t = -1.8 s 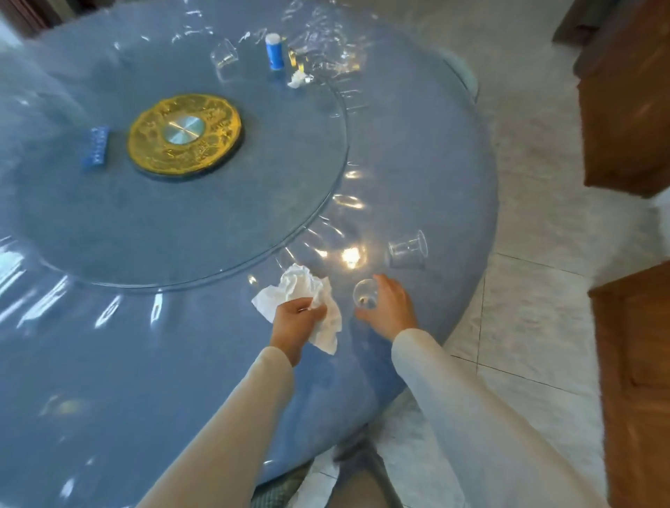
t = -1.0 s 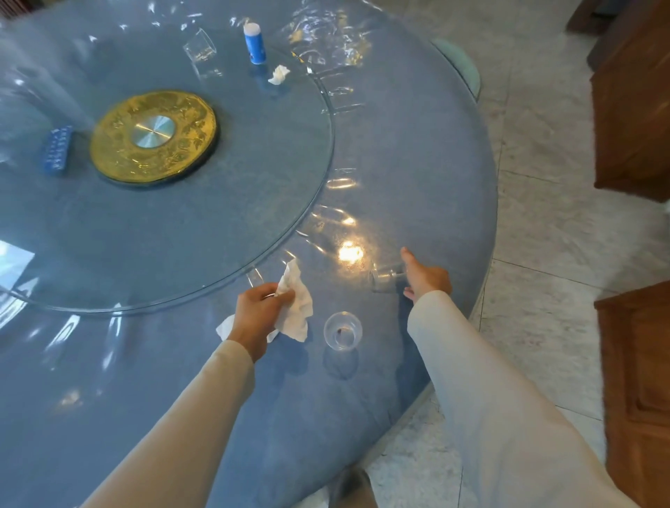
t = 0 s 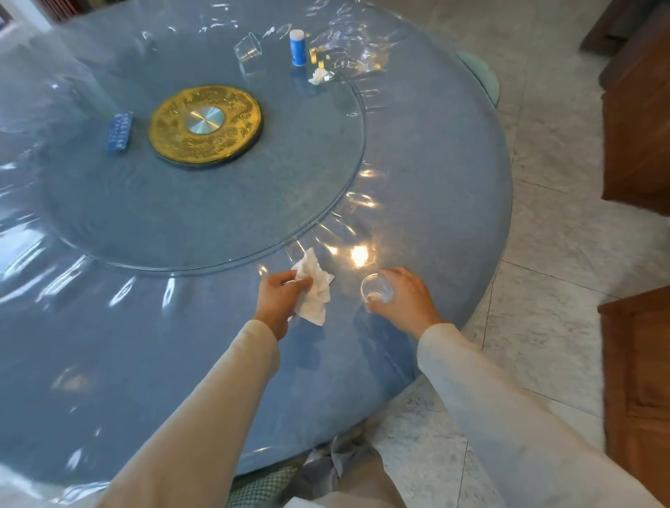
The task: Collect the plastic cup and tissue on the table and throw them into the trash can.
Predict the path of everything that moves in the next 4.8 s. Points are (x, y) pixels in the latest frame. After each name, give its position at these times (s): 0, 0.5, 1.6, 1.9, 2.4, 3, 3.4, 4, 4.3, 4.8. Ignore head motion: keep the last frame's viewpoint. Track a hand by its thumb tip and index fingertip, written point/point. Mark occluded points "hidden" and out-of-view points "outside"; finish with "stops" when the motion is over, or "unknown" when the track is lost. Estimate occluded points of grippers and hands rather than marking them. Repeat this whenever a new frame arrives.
large crumpled white tissue: (312, 286) (290, 289) (251, 298) (255, 306) (315, 277) (495, 178) (500, 113) (448, 59) (431, 59) (437, 62)
clear plastic cup: (376, 292) (347, 271) (362, 296) (378, 284) (401, 265) (559, 168) (553, 101) (475, 35) (440, 41) (424, 66)
left hand: (309, 282)/(311, 281) (276, 297)/(280, 293) (261, 295)/(267, 297) (256, 303)/(261, 305) (316, 272)/(320, 271) (498, 176)/(495, 178) (505, 109)/(502, 113) (449, 56)/(447, 57) (432, 56)/(428, 58) (437, 61)/(434, 59)
right hand: (365, 302)/(378, 271) (344, 284)/(363, 256) (251, 303)/(246, 301) (338, 296)/(355, 255) (387, 280)/(401, 259) (540, 185)/(546, 164) (544, 115)/(544, 97) (479, 45)/(467, 29) (451, 46)/(436, 34) (437, 60)/(421, 53)

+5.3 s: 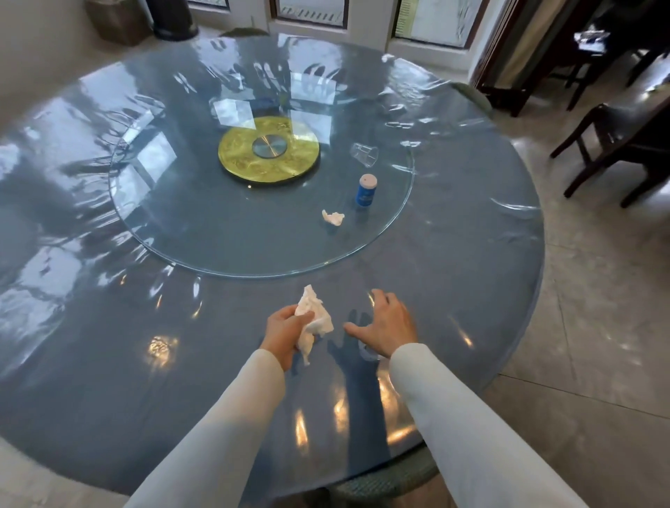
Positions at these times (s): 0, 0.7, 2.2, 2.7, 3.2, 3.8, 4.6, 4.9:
large crumpled white tissue: (312, 318) (310, 262) (341, 227) (338, 192) (340, 189) (334, 212) (324, 356) (324, 370)
small crumpled white tissue: (333, 218) (332, 217) (346, 228) hidden hidden hidden hidden hidden
clear plastic cup: (364, 154) (364, 154) (364, 154) (364, 154) (366, 152) (375, 149) (375, 338) hidden
left hand: (313, 316)/(314, 312) (310, 264)/(311, 265) (342, 219)/(339, 217) (340, 185)/(334, 188) (342, 182)/(335, 184) (336, 205)/(330, 206) (325, 350)/(316, 341) (324, 364)/(316, 357)
right hand: (346, 324)/(373, 292) (336, 220)/(337, 203) (375, 192)/(377, 185) (367, 158)/(383, 142) (361, 155)/(379, 146) (374, 157)/(384, 137) (380, 359)/(371, 326) (383, 362)/(380, 347)

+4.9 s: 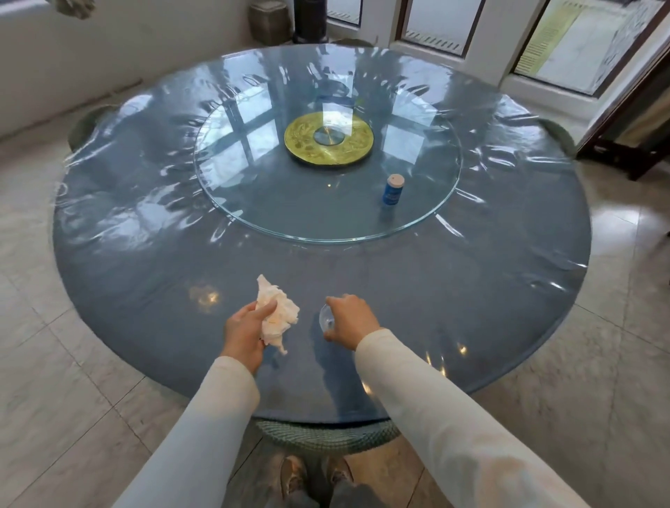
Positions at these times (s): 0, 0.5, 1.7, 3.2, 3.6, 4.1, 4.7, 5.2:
large crumpled white tissue: (276, 312) (282, 331) outside outside outside outside outside outside
clear plastic cup: (328, 319) (327, 321) outside outside outside outside outside (64, 13)
left hand: (277, 305)/(275, 301) (281, 323)/(279, 318) outside outside outside outside outside outside
right hand: (329, 327)/(334, 315) (328, 330)/(329, 310) outside outside outside outside outside outside

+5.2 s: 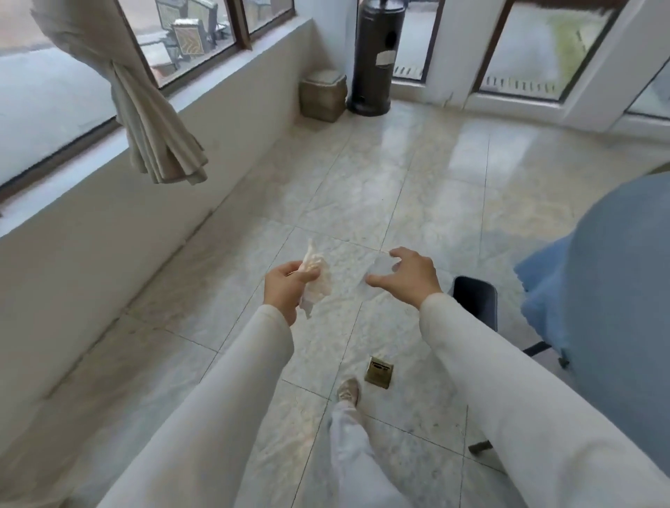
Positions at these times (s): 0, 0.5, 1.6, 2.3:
large crumpled white tissue: (314, 279) (367, 156) (507, 183) (484, 284)
clear plastic cup: (378, 273) (415, 162) (509, 238) (481, 304)
left hand: (318, 274)/(314, 268) (371, 154)/(369, 152) (512, 183)/(515, 185) (490, 287)/(488, 286)
right hand: (365, 275)/(389, 252) (405, 157)/(427, 153) (514, 230)/(528, 252) (485, 299)/(485, 315)

